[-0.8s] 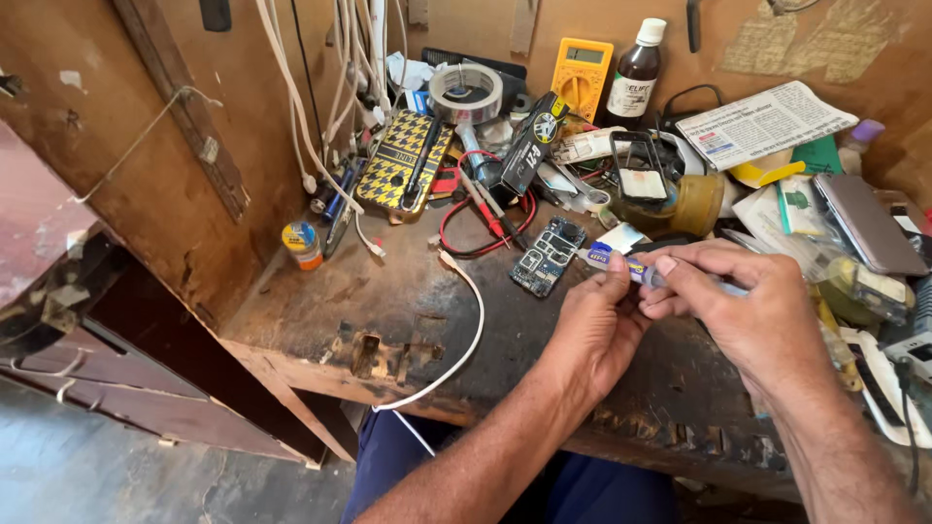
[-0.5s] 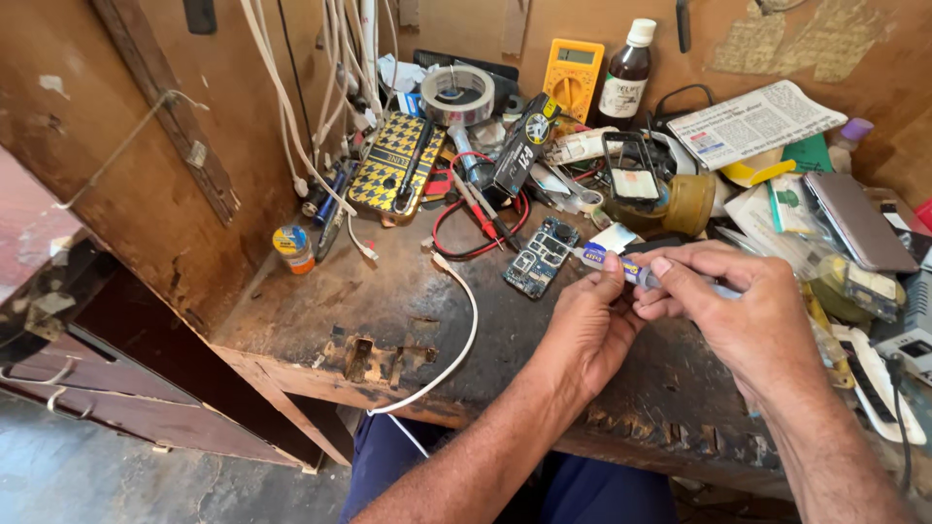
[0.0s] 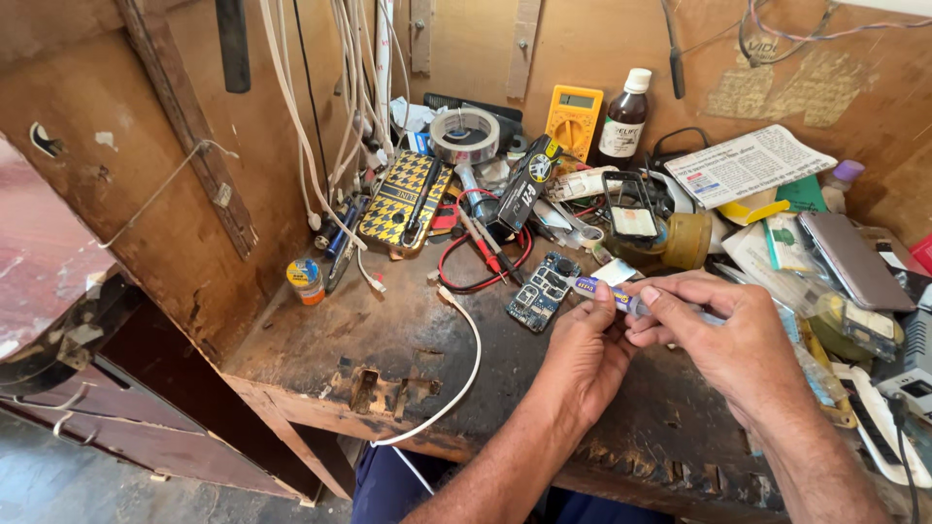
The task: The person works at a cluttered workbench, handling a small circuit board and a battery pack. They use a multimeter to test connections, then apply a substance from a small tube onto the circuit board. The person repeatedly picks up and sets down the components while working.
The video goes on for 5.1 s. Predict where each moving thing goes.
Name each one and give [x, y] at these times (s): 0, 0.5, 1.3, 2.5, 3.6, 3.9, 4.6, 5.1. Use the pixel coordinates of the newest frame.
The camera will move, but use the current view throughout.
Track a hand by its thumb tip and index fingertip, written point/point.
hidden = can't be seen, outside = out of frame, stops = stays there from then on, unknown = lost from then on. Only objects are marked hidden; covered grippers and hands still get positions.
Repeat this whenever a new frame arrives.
small blue and silver glue tube: [632, 304] [626, 302] [636, 310] [635, 311] [635, 317] [636, 313] [629, 325] [631, 325]
left hand: [599, 282]/[629, 293] [594, 281]/[626, 291] [599, 288]/[633, 300] [601, 289]/[634, 300] [599, 293]/[631, 303] [603, 292]/[634, 304] [596, 300]/[633, 313] [597, 301]/[633, 315]
right hand: [647, 294]/[632, 291] [642, 293]/[629, 290] [650, 298]/[634, 297] [650, 298]/[634, 298] [652, 303]/[634, 303] [652, 302]/[636, 301] [645, 307]/[630, 313] [649, 307]/[634, 312]

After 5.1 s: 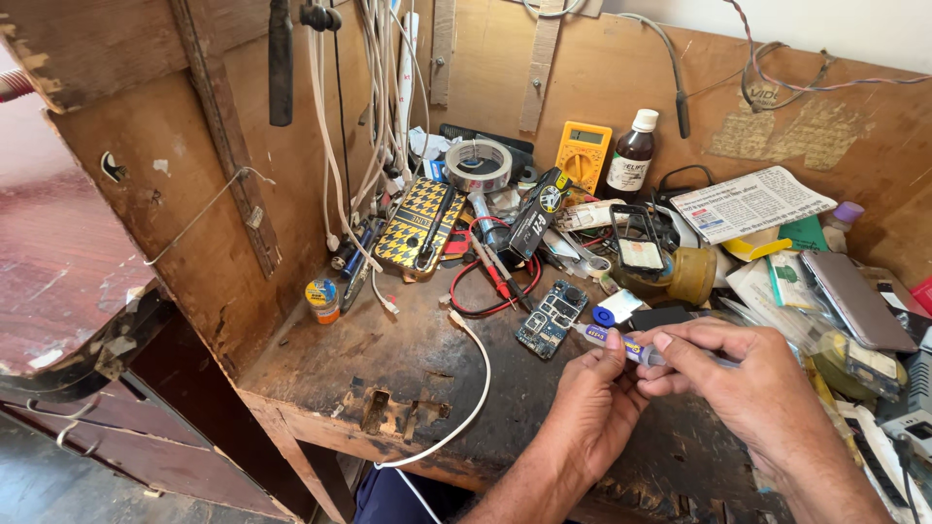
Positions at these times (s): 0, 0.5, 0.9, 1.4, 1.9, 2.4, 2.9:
small blue and silver glue tube: [641, 354] [641, 353] [641, 350] [645, 343] [639, 332] stops
left hand: [607, 328]/[642, 343] [606, 329]/[643, 343] [605, 327]/[641, 341] [611, 321]/[646, 336] [608, 313]/[641, 324] stops
right hand: [658, 336]/[643, 341] [657, 334]/[642, 337] [659, 333]/[643, 337] [663, 331]/[648, 330] [656, 321]/[644, 320] stops

